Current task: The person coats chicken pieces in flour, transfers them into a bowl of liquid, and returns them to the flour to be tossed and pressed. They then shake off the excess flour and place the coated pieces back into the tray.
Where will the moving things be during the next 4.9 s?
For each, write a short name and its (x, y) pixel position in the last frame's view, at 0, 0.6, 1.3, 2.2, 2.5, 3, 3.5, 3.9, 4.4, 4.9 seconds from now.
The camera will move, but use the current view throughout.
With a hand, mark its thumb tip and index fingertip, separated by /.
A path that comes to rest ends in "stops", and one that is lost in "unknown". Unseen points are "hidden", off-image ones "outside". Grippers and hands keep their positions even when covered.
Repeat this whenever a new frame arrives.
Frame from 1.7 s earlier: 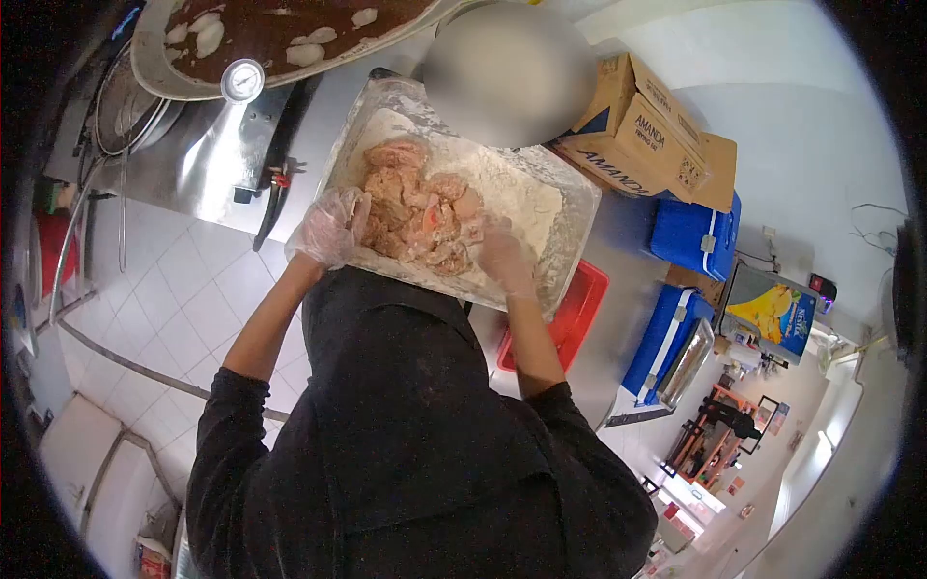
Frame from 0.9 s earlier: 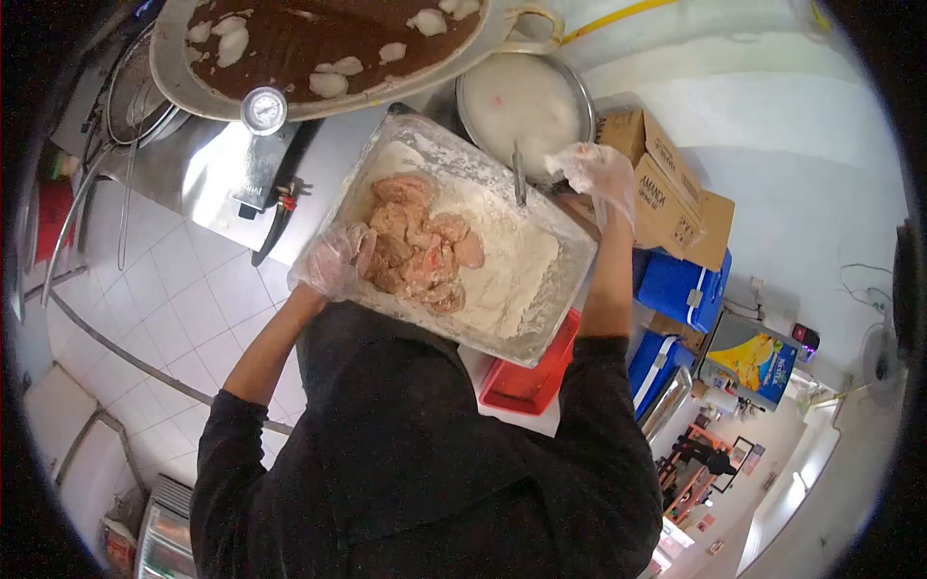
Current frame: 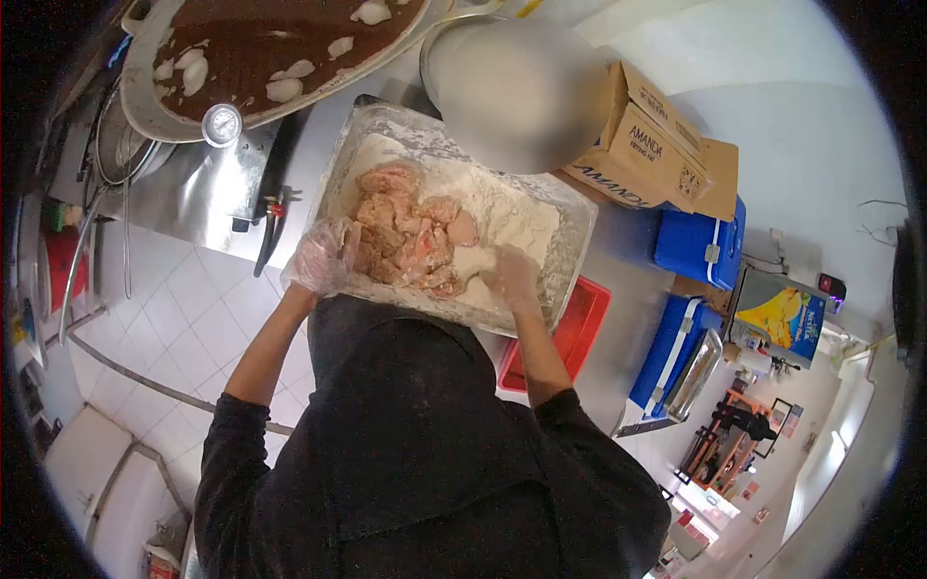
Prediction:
metal skimmer ladle: (494, 144) (494, 144) (494, 144) (494, 144) (494, 144) (494, 144) (494, 144) (494, 144) (493, 120) (513, 115)
floured chicken piece: (466, 265) (503, 285) hidden hidden hidden hidden hidden hidden hidden hidden
floured chicken piece: (463, 229) (463, 229) (551, 256) hidden hidden hidden hidden hidden hidden hidden
right hand: (480, 278)/(499, 244) (493, 280)/(508, 254) (544, 244)/(544, 238) (475, 255)/(479, 200) (482, 277)/(488, 248) (497, 253)/(503, 248) (518, 248)/(524, 241) (506, 214)/(514, 211) (506, 122)/(499, 119) (514, 114)/(503, 109)

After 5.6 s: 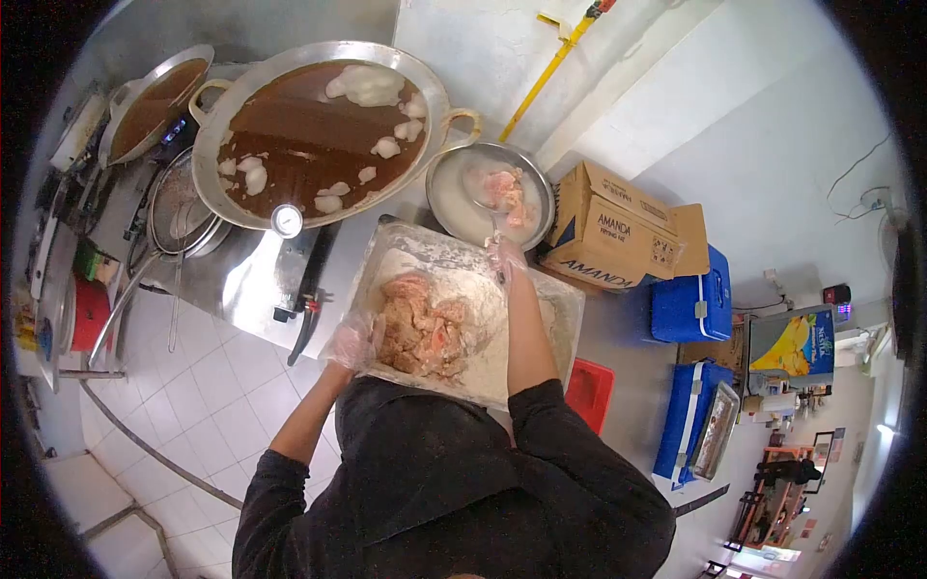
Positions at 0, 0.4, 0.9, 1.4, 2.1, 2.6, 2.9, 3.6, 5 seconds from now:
metal skimmer ladle: (494, 211) (492, 210) (515, 204) (486, 287) (524, 184) (540, 196) (536, 224) (502, 232) (524, 214)
right hand: (495, 233)/(488, 242) (499, 246)/(492, 258) (525, 244)/(514, 263) (498, 364)/(503, 363) (552, 235)/(560, 237) (576, 198)/(579, 202) (570, 231)/(580, 236) (510, 237)/(511, 250) (542, 265)/(534, 284)

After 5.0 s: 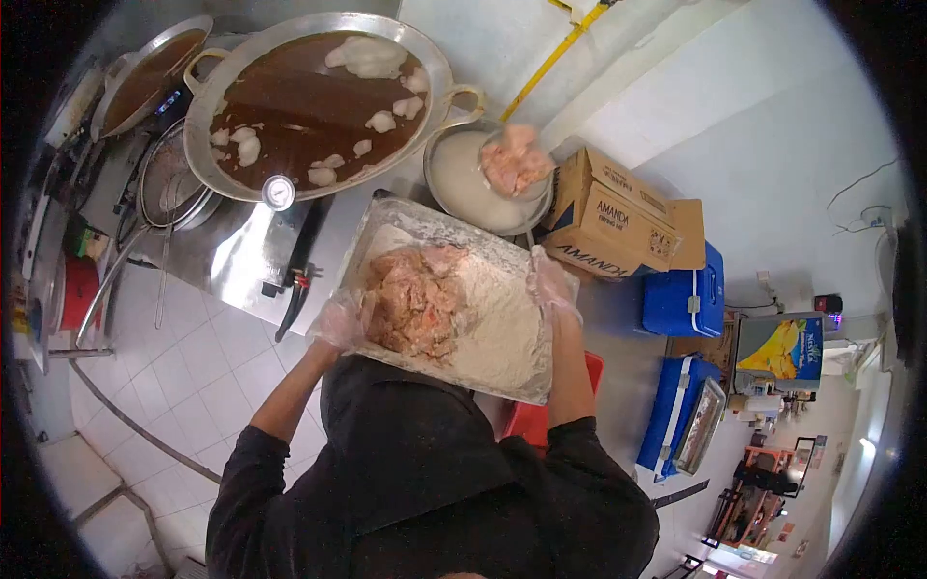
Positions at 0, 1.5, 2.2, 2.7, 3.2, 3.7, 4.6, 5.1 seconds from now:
metal skimmer ladle: (523, 195) (540, 194) (498, 200) (470, 181) (498, 191) (487, 243) (546, 183) (497, 219)
right hand: (539, 248)/(530, 267) (548, 253)/(553, 256) (496, 219)/(495, 225) (487, 213)/(477, 223) (508, 242)/(499, 252) (512, 329)/(514, 332) (576, 221)/(572, 219) (509, 247)/(512, 249)

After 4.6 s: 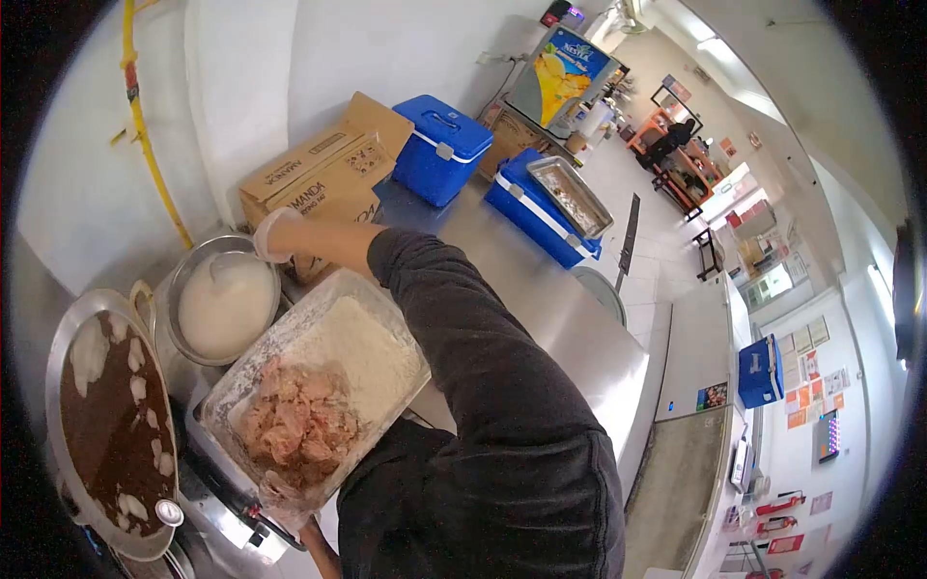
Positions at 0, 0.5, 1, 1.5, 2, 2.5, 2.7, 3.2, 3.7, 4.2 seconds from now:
metal skimmer ladle: (239, 261) (257, 316) (218, 331) (223, 265) (244, 286) (274, 316) stops
left hand: (275, 476)/(276, 480) (274, 476)/(275, 480) (270, 477)/(275, 482) (271, 478)/(276, 485) (270, 479)/(276, 486) (291, 472)/(290, 471) (348, 430)/(343, 430) (366, 377)/(377, 371) (357, 375)/(375, 369) (335, 404)/(345, 392)
right hand: (282, 250)/(280, 252) (283, 320)/(288, 316) (258, 331)/(268, 342) (273, 279)/(283, 282) (269, 291)/(273, 291) (275, 308)/(281, 299) (333, 317)/(338, 316) (378, 364)/(372, 354) (357, 363)/(361, 365) (334, 370)/(320, 363)

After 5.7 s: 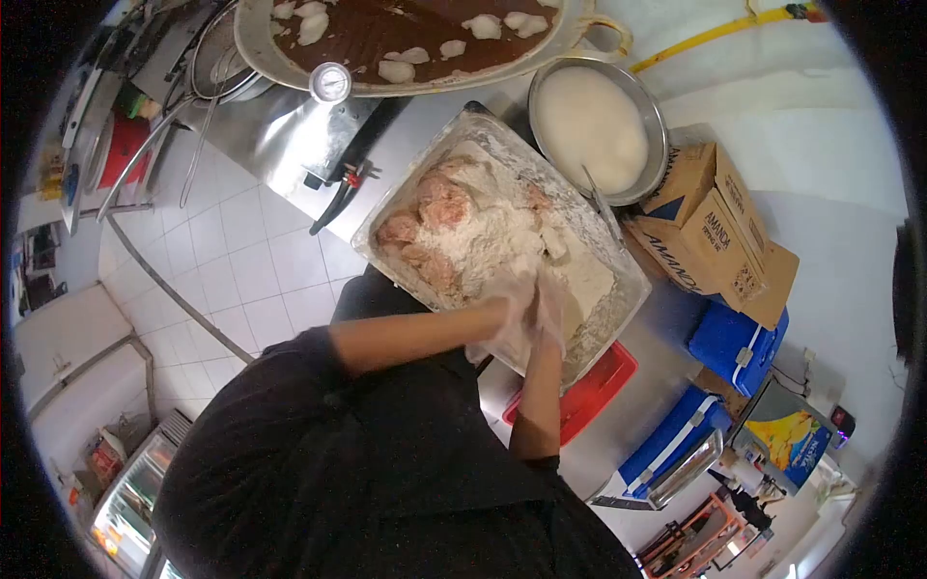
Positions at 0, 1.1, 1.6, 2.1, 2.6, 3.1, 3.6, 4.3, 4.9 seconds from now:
pile of raw chicken pieces: (458, 229) (472, 218) (463, 223) (530, 265) (514, 259) (506, 266) (503, 259) (500, 252) (518, 261)
left hand: (527, 279)/(522, 288) (456, 220)/(447, 214) (428, 246)/(415, 231) (518, 247)/(521, 241) (546, 191)/(534, 192) (461, 246)/(463, 238) (513, 205)/(506, 230) (515, 187)/(496, 167) (470, 212)/(478, 198)
right hand: (540, 271)/(538, 266) (500, 202)/(513, 173) (438, 186)/(445, 174) (540, 317)/(555, 294) (595, 238)/(588, 243) (458, 283)/(466, 273) (555, 261)/(553, 255) (562, 248)/(567, 247) (470, 234)/(489, 208)

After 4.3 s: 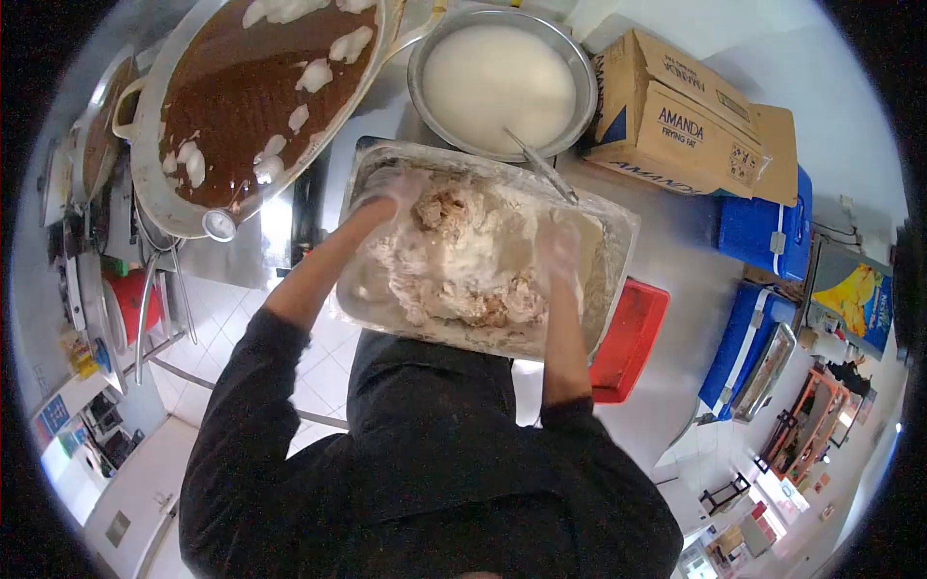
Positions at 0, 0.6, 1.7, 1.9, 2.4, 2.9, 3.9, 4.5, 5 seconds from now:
pile of raw chicken pieces: (463, 256) (480, 261) (469, 257) (469, 254) (470, 265) (468, 260) (485, 252) (477, 251) (467, 248)
left hand: (441, 193)/(421, 179) (409, 240)/(413, 222) (435, 203)/(425, 183) (441, 172)/(427, 160) (461, 228)/(471, 204) (405, 236)/(411, 247) (425, 249)/(424, 254) (434, 251)/(469, 269) (486, 264)/(497, 284)
right hand: (523, 222)/(533, 216) (416, 262)/(422, 229) (458, 257)/(475, 224) (530, 237)/(538, 206) (472, 244)/(482, 232) (506, 236)/(514, 233) (556, 302)/(557, 299) (531, 324)/(530, 316) (492, 293)/(496, 296)

